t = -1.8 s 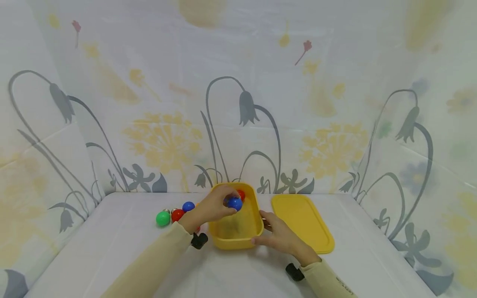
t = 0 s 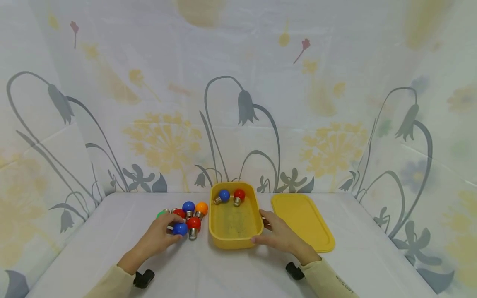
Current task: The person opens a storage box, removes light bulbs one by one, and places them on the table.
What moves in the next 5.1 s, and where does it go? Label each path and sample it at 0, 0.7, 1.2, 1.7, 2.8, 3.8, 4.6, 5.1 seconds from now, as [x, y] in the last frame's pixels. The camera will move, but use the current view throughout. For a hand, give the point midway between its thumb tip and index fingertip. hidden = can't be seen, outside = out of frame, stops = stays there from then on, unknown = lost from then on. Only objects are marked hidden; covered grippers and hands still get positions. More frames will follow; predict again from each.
left hand: [186, 228] [186, 231] [186, 229] [193, 217] [225, 201] [235, 199] stops

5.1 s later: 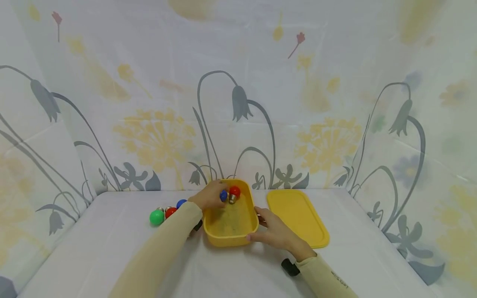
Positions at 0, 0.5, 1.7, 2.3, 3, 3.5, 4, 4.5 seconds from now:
blue light bulb: [224, 196] [225, 199] [227, 207] [226, 201] [199, 204] [176, 214] [162, 221] [164, 226]
left hand: [230, 200] [229, 202] [233, 208] [232, 203] [207, 204] [183, 212] [170, 220] [171, 223]

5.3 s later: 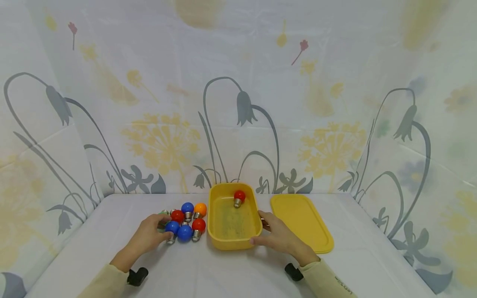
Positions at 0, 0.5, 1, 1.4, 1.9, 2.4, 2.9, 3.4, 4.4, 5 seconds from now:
left hand: [176, 226] [177, 220] [200, 209] [219, 203] [233, 198] [241, 195] [246, 195] [246, 197] [248, 203] [249, 206]

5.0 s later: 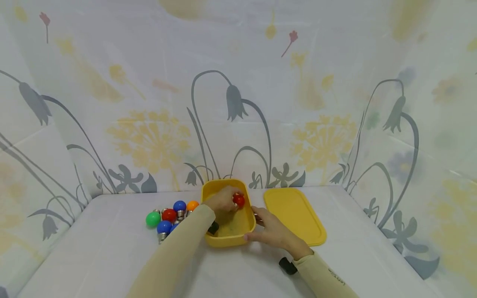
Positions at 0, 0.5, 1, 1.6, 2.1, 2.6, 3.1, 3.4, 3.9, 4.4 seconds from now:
red light bulb: [238, 199] [238, 200] [237, 190] [221, 192] [196, 206] [169, 216] [153, 226] [148, 229] stops
left hand: [242, 202] [243, 203] [241, 192] [227, 194] [200, 207] [174, 216] [158, 226] [154, 229] stops

